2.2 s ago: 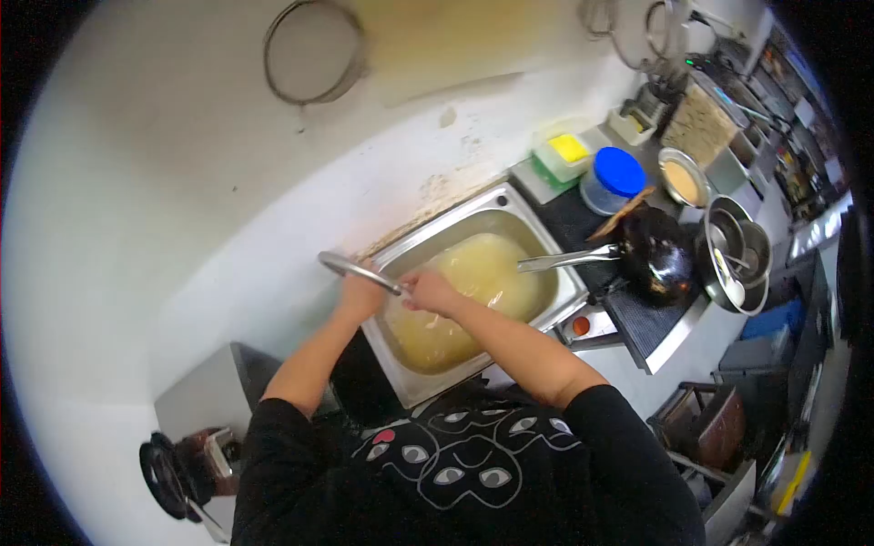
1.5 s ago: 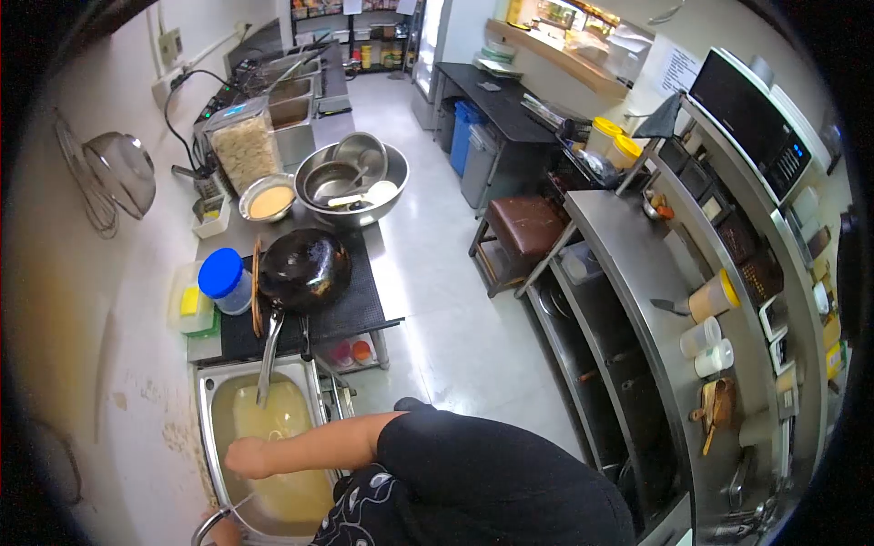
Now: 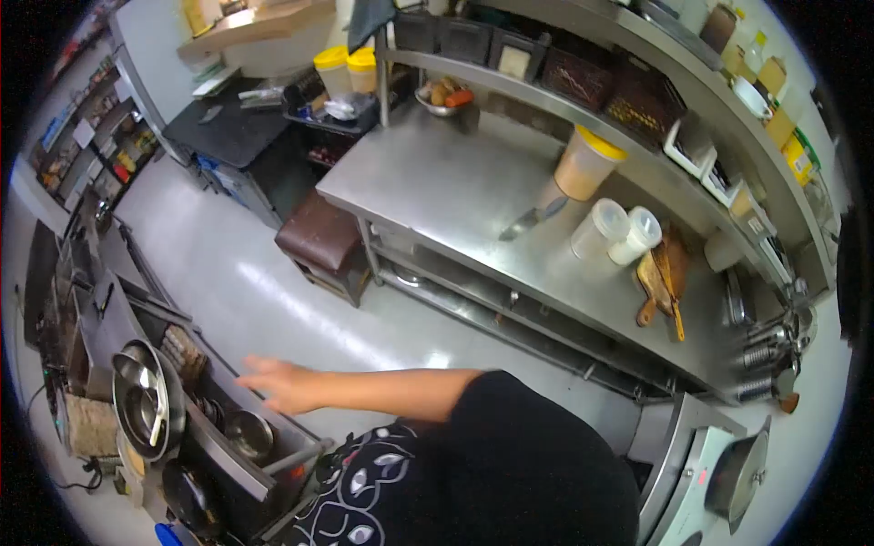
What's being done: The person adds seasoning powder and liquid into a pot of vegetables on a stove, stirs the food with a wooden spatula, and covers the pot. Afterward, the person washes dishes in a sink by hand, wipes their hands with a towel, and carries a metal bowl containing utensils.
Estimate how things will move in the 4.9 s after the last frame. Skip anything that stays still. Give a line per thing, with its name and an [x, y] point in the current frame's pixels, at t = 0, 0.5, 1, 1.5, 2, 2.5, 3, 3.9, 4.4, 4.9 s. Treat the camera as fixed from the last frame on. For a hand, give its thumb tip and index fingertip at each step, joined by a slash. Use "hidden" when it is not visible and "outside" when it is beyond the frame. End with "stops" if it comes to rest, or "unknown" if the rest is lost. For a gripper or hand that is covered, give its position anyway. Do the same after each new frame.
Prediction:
grey and yellow towel: [369, 22] [369, 22] outside outside outside outside outside outside outside [377, 2]

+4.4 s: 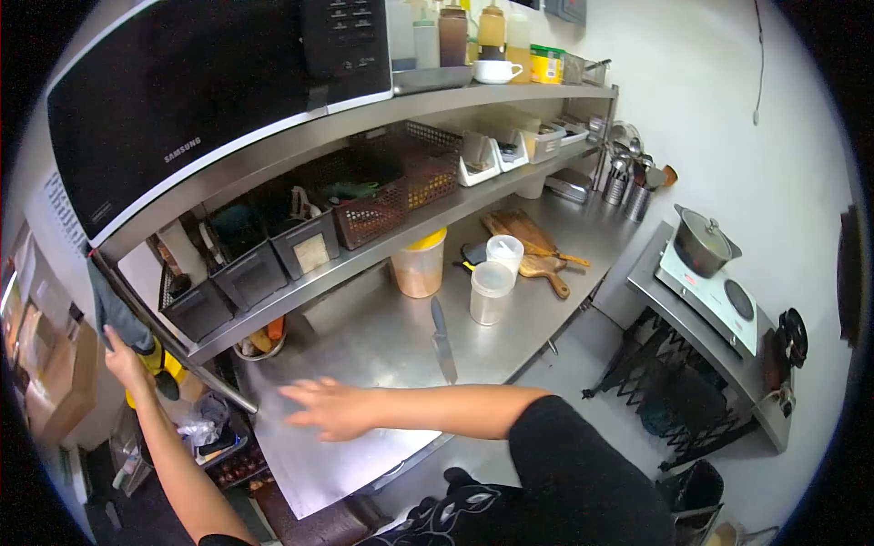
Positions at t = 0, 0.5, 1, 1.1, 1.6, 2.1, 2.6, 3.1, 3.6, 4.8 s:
grey and yellow towel: [126, 325] [145, 330] stops
left hand: [108, 326]/[115, 322] [243, 393]/[210, 389] [525, 449]/[519, 441] [498, 469]/[489, 465] [523, 403]/[517, 405] [570, 357]/[566, 357] [565, 353]/[560, 352] [570, 372]/[570, 368] [557, 367]/[555, 370] [556, 369]/[552, 369]
right hand: [326, 437]/[291, 419] [581, 414]/[576, 394] [695, 427]/[696, 415] [700, 427]/[701, 415] [706, 394]/[708, 385] [716, 385]/[720, 381] [738, 314]/[738, 307] [719, 229]/[718, 217] [719, 213]/[717, 206] [712, 225]/[711, 219]

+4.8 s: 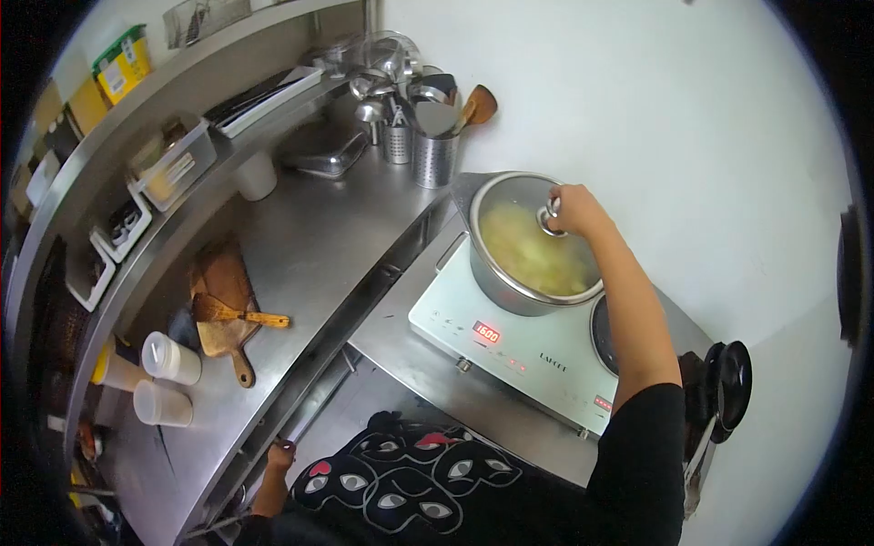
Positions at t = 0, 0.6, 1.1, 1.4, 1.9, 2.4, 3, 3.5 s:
kitchen knife with grey handle: [164, 445] [164, 445] [164, 445] [164, 445] [164, 445] [160, 445] [160, 468] [196, 251]
left hand: [294, 446]/[293, 444] [311, 473]/[307, 470] [306, 498]/[303, 495] outside outside outside outside [244, 538]/[248, 537]
right hand: [553, 220]/[556, 204] [552, 219]/[558, 205] [548, 220]/[542, 185] [388, 372]/[374, 342] [249, 493]/[229, 479] [156, 447]/[146, 437] [161, 462]/[159, 457] [190, 312]/[196, 297]

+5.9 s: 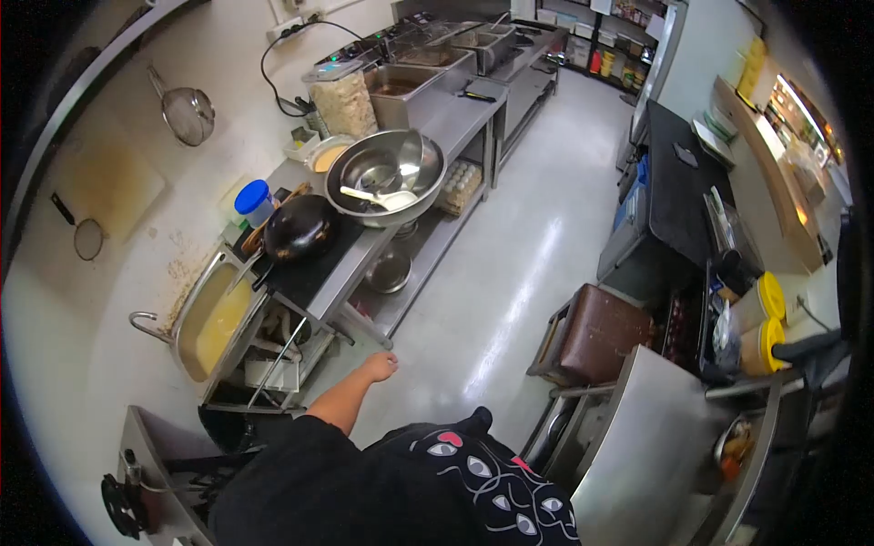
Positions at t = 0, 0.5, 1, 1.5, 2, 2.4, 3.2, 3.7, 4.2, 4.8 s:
large metal bowl with utensils: [385, 176] [386, 173] [453, 147] [541, 97] [561, 78] [596, 64] [590, 39] [586, 27] [581, 29] [571, 25]
left hand: [398, 367]/[395, 362] [370, 209]/[378, 228] [427, 192]/[432, 195] [521, 117]/[522, 121] [544, 89]/[544, 96] [577, 69]/[580, 76] [581, 45]/[582, 49] [580, 30]/[581, 33] [581, 36]/[579, 38] [576, 35]/[572, 36]

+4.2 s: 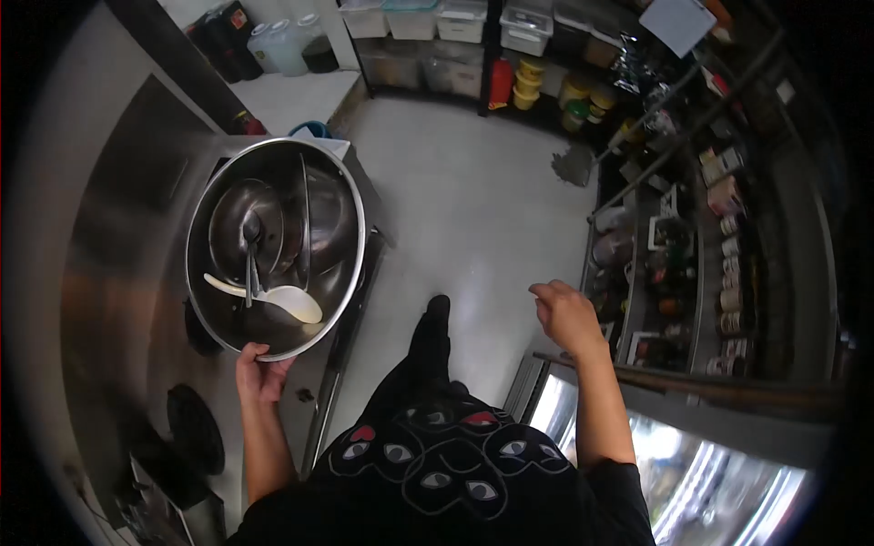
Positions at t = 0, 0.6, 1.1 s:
large metal bowl with utensils: [276, 248] [264, 192] [258, 151]
left hand: [263, 347]/[271, 324] [275, 266]/[281, 248] [267, 192]/[271, 191]
right hand: [544, 304]/[537, 291] [596, 363]/[596, 367] [535, 111]/[537, 113]

